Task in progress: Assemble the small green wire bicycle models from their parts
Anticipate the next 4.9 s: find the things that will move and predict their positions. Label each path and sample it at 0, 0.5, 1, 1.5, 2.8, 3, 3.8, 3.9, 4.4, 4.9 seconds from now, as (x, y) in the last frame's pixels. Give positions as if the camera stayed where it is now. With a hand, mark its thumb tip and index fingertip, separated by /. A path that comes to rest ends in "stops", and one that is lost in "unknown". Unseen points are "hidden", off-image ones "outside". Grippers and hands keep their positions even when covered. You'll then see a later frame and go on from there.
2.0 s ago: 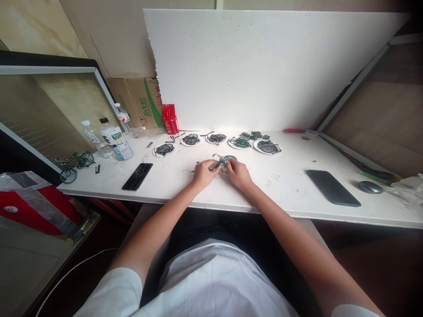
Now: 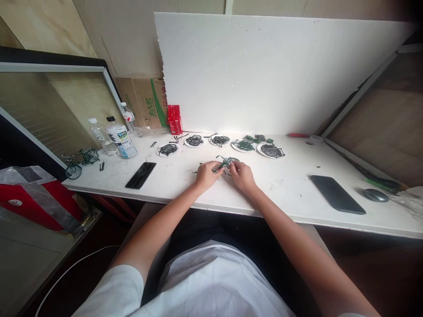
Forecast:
right hand: (231, 164)/(232, 172) (230, 164)/(232, 172) (230, 164)/(230, 172) (231, 162)/(229, 170) (228, 166)/(228, 166) (227, 164)/(227, 169) (229, 162)/(228, 170) (229, 161)/(228, 171) (229, 163)/(228, 166) (241, 155)/(233, 167)

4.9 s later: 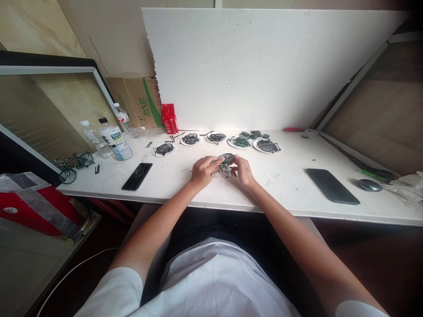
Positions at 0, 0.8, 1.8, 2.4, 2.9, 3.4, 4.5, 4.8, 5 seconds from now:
right hand: (236, 151)/(229, 164) (227, 156)/(228, 160) (227, 160)/(233, 148) (224, 162)/(223, 160) stops

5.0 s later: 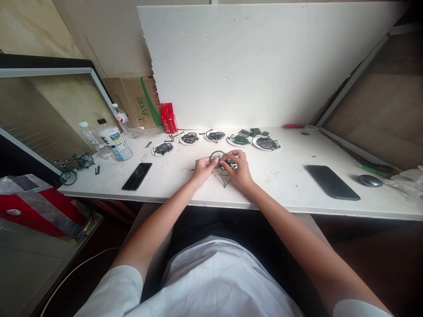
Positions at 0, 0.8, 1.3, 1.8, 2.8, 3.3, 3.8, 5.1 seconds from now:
right hand: (221, 162)/(221, 161) (222, 162)/(222, 161) (228, 156)/(225, 158) (225, 155)/(223, 157) (220, 165)/(222, 166) (221, 161)/(222, 163) (222, 158)/(222, 165) (222, 157)/(225, 168)

